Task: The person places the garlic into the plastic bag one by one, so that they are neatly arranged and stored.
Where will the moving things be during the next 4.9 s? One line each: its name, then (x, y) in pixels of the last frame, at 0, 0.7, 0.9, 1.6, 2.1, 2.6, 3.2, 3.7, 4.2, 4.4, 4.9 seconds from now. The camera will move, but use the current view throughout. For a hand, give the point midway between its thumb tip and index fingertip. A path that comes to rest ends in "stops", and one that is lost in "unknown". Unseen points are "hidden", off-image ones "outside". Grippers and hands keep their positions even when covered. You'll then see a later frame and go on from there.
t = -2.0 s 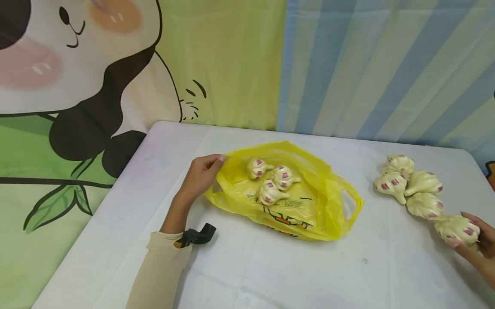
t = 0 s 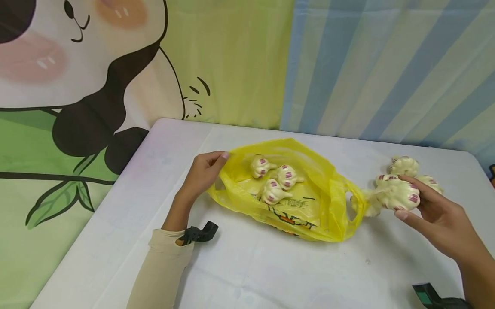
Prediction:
white garlic bulb with purple marks: (399, 196) (398, 182) (407, 180) (424, 178) (432, 171) (429, 171) (421, 168) (388, 153) (343, 147) (329, 148) (304, 152)
white garlic bulb with purple marks: (368, 203) (364, 192) (372, 190) (383, 189) (381, 180) (372, 186) (351, 179) stops
right hand: (398, 195) (398, 183) (406, 180) (424, 175) (430, 169) (432, 169) (421, 167) (388, 155) (343, 147) (327, 146) (299, 152)

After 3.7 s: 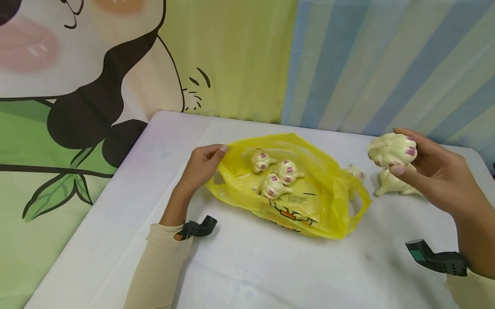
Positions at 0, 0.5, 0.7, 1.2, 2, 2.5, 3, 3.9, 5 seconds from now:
white garlic bulb with purple marks: (393, 150) (347, 143) (332, 144) (306, 148) (274, 160) (252, 178) stops
right hand: (393, 152) (347, 143) (330, 142) (301, 148) (270, 161) (262, 162) (273, 159) (347, 143) (344, 169)

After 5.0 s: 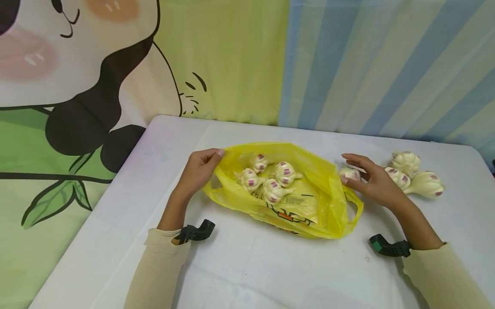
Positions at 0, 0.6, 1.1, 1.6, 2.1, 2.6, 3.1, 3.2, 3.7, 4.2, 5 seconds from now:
white garlic bulb with purple marks: (350, 176) (354, 170) (358, 162) (352, 151) (336, 149) (313, 152) (290, 163) (289, 161) (307, 173) stops
right hand: (341, 169) (346, 167) (351, 157) (347, 147) (333, 145) (308, 148) (282, 161) (282, 160) (289, 157) (293, 154) (323, 168)

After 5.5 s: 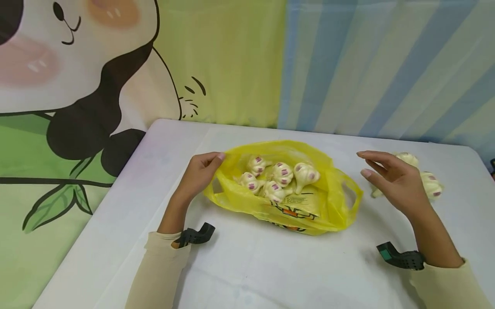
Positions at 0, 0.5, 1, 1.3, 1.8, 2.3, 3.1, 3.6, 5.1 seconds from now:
white garlic bulb with purple marks: (380, 187) (380, 187) (390, 180) (384, 179) (380, 183) (382, 181) (380, 181) (381, 173) (313, 149)
right hand: (365, 165) (394, 164) (385, 168) (379, 172) (372, 177) (376, 176) (374, 176) (373, 168) (305, 147)

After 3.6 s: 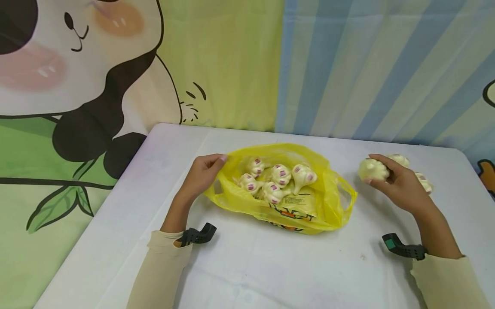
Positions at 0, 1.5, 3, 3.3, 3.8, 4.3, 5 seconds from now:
white garlic bulb with purple marks: (374, 171) (310, 148) (271, 152) (272, 162) stops
right hand: (367, 168) (303, 148) (265, 149) (267, 160) (270, 156) (277, 157) (292, 162)

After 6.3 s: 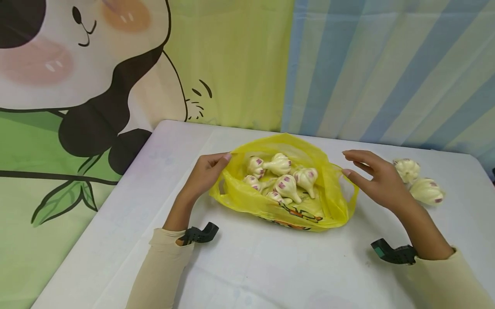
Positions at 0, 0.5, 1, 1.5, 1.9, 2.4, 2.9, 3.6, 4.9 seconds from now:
white garlic bulb with purple marks: (427, 191) (427, 191) (427, 191) (427, 191) (423, 191) (426, 189) (425, 180) (374, 160) (281, 157)
right hand: (344, 164) (380, 168) (432, 179) (430, 191) (429, 191) (435, 189) (433, 180) (379, 161) (286, 154)

